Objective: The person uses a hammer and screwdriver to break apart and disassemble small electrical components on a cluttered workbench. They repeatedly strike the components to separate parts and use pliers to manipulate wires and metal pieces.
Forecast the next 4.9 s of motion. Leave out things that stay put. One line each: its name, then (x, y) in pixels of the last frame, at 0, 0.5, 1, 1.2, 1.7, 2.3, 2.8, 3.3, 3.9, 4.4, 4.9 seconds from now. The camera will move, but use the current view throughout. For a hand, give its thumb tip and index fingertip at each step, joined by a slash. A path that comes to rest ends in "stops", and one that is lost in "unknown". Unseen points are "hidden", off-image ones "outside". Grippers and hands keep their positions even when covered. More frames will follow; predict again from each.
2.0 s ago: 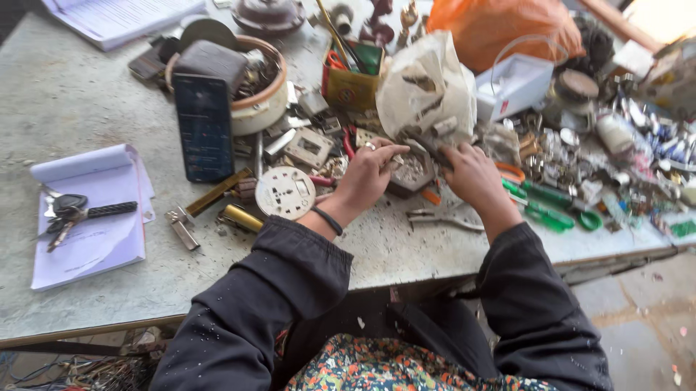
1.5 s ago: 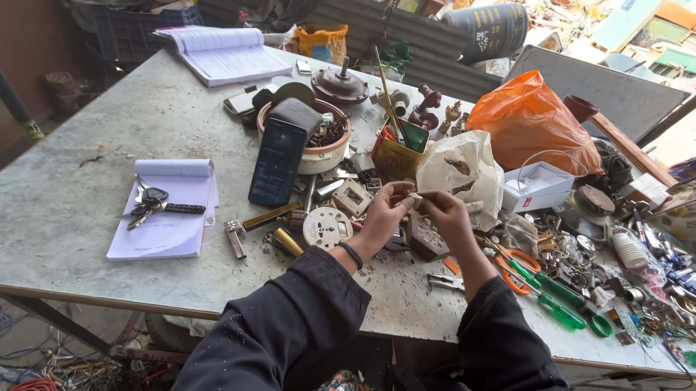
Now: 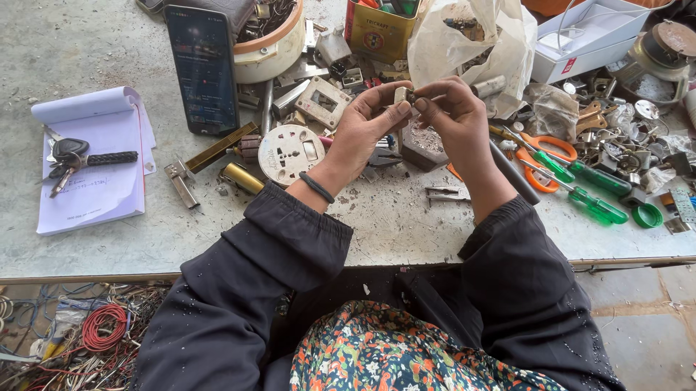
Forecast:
small green-handled screwdriver: (547, 162) (547, 162) (547, 162) (547, 162) (532, 150) (498, 106) (365, 130) (379, 113) (371, 123) stops
small white electrical component: (403, 98) (406, 101) (405, 104) (398, 97) (385, 97) (333, 77) (316, 62) (315, 69) (331, 92) (320, 85) (314, 82)
left hand: (401, 106)/(407, 85) (408, 113)/(407, 92) (395, 97)/(406, 102) (390, 94)/(401, 94) (378, 88)/(393, 89) (319, 74)/(338, 61) (311, 61)/(321, 47) (330, 74)/(328, 71) (334, 88)/(336, 86) (323, 82)/(325, 85) (307, 68)/(313, 70)
right hand: (419, 104)/(420, 91) (420, 107)/(419, 106) (412, 115)/(417, 109) (463, 93)/(470, 93) (540, 156)/(546, 153) (490, 120)/(496, 93) (350, 137)/(353, 117) (374, 123)/(376, 105) (366, 134)/(368, 119) (367, 135)/(367, 118) (366, 133)/(369, 112)

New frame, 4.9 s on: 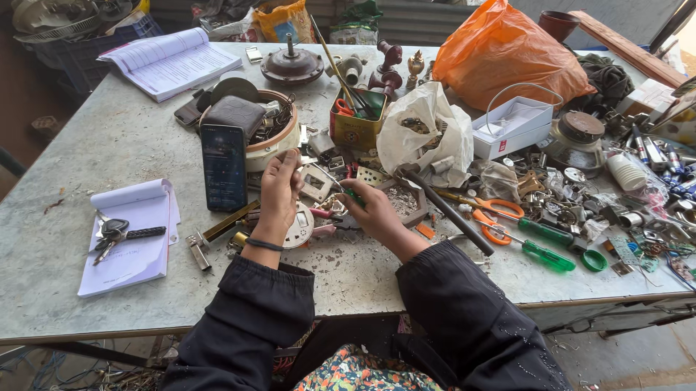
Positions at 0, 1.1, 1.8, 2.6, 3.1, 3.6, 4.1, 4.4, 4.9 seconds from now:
small green-handled screwdriver: (348, 191) (344, 191) (342, 192) (325, 193) (323, 194) (331, 199) (319, 192) (319, 191) (368, 180)
small white electrical component: (297, 162) (303, 159) (305, 164) (299, 170) (300, 168) (303, 168) (314, 177) (319, 185) (317, 181)
left hand: (291, 152)/(296, 154) (301, 156)/(304, 149) (309, 158)/(313, 159) (289, 153)/(308, 148) (293, 155)/(311, 149) (295, 155)/(314, 150) (312, 165)/(326, 163) (319, 170)/(332, 161) (326, 185)/(324, 172)
right hand: (337, 197)/(341, 182) (338, 197)/(343, 186) (334, 199)/(333, 181) (327, 201)/(322, 184) (327, 202)/(323, 185) (330, 207)/(325, 187) (341, 212)/(326, 188) (333, 209)/(322, 190) (370, 187)/(377, 187)

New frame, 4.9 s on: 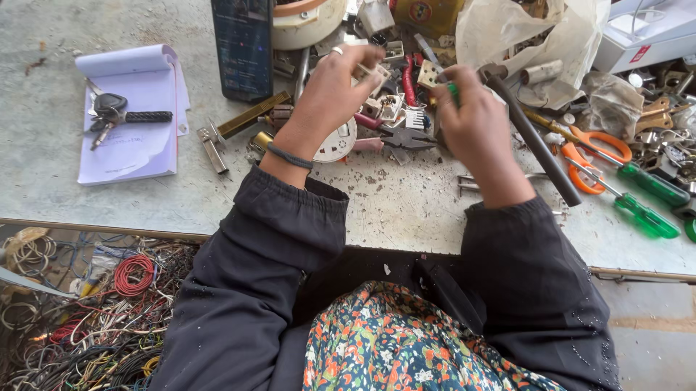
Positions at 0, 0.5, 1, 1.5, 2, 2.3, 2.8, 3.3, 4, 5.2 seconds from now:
small green-handled screwdriver: (446, 80) (555, 105) (550, 145) stops
small white electrical component: (365, 72) (369, 74) (383, 41) (372, 44) (394, 55) (411, 66) (405, 84) (407, 80) (403, 88) (408, 85)
left hand: (378, 79)/(377, 58) (386, 76)/(381, 66) (379, 43)/(384, 30) (373, 52)/(372, 16) (384, 65)/(382, 41) (388, 85)/(395, 58) (392, 95)/(401, 70) (393, 90)/(402, 66) (389, 82)/(398, 82) (405, 83)/(408, 66)
right hand: (439, 90)/(446, 90) (543, 113)/(559, 105) (374, 145)/(375, 122) (355, 152)/(356, 106) (393, 107)/(412, 60) (416, 92)/(431, 49) (414, 87)/(419, 76) (415, 85)/(417, 78) (413, 92)/(421, 84) (408, 104)/(410, 79)

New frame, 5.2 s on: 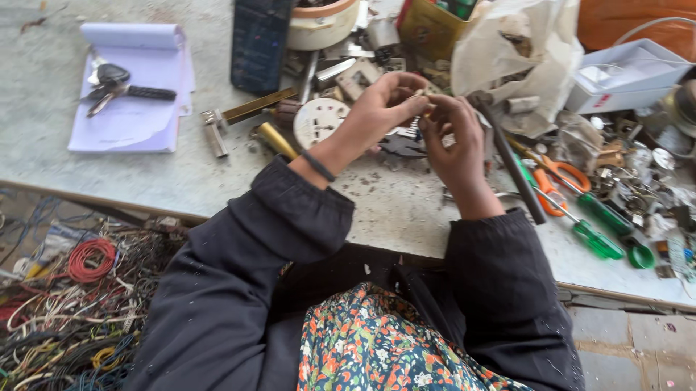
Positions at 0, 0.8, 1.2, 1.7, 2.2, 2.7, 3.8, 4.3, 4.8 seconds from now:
dark metal hammer: (509, 161) (509, 161) (509, 161) (509, 161) (509, 161) (509, 161) (509, 161) (509, 137) (576, 155)
pink-handled pliers: (383, 143) (383, 143) (391, 146) (403, 112) (406, 109) (404, 102) (370, 101) (357, 109) (357, 109)
small white electrical component: (425, 101) (422, 103) (480, 90) (491, 86) (496, 83) (495, 84) (489, 135) (469, 130) (469, 131)
left hand: (423, 99)/(426, 85) (422, 113)/(415, 85) (386, 161)/(394, 124) (404, 129)/(411, 101) (412, 126)/(412, 94) (421, 109)/(413, 90) (385, 100)/(379, 85) (443, 148)/(464, 120) (453, 174)/(462, 108)
right hand: (424, 119)/(429, 97) (425, 111)/(428, 86) (490, 95)/(496, 76) (487, 92)/(496, 72) (494, 91)/(501, 70) (490, 93)/(500, 71) (486, 142)/(488, 121) (506, 156)/(521, 134) (553, 187)/(590, 159)

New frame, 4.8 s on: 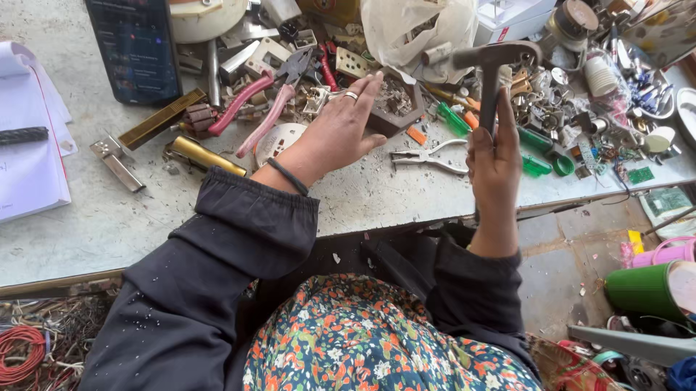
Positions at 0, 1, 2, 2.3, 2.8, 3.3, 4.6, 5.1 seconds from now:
dark metal hammer: (489, 98) (471, 115) (459, 113) (496, 94) (440, 109) (454, 101) (426, 101) (483, 73)
left hand: (385, 143)/(377, 74) (382, 135)/(384, 96) (381, 141)/(382, 101) (382, 142)/(381, 81) (383, 143)/(377, 80) (386, 142)/(379, 74) (385, 139)/(373, 68) (383, 137)/(371, 65)
right hand: (477, 132)/(501, 98) (460, 144)/(480, 109) (445, 142)/(458, 107) (479, 131)/(492, 101) (449, 136)/(459, 101) (447, 124)/(453, 86) (431, 129)/(430, 86) (473, 106)/(481, 69)

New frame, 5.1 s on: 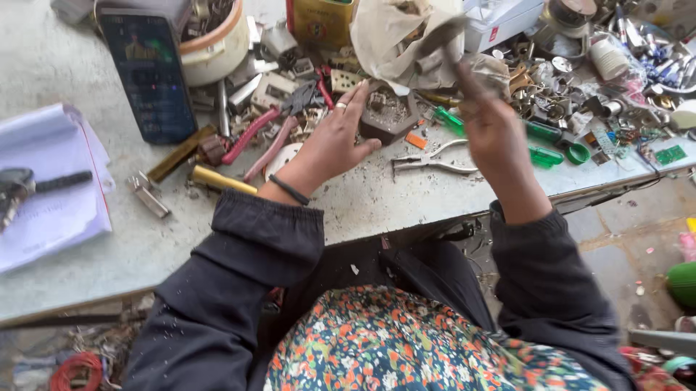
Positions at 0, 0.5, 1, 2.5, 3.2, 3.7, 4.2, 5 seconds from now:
dark metal hammer: (462, 74) (452, 83) (456, 119) (456, 119) (456, 119) hidden hidden hidden
small white electrical component: (380, 103) (377, 98) (376, 103) (330, 73) (329, 87) (352, 92) (347, 96) (341, 84)
left hand: (381, 145)/(361, 81) (378, 147)/(371, 95) (370, 129)/(365, 80) (319, 72)/(328, 63) (324, 74)/(334, 76) (348, 91)/(360, 101) (346, 105)/(354, 86) (338, 96)/(337, 74)
right hand: (461, 106)/(464, 71) (452, 110)/(457, 83) (384, 107)/(379, 87) (351, 104)/(349, 97) (369, 86)/(360, 75) (373, 90)/(366, 83) (377, 88)/(371, 83) (393, 100)/(388, 91)

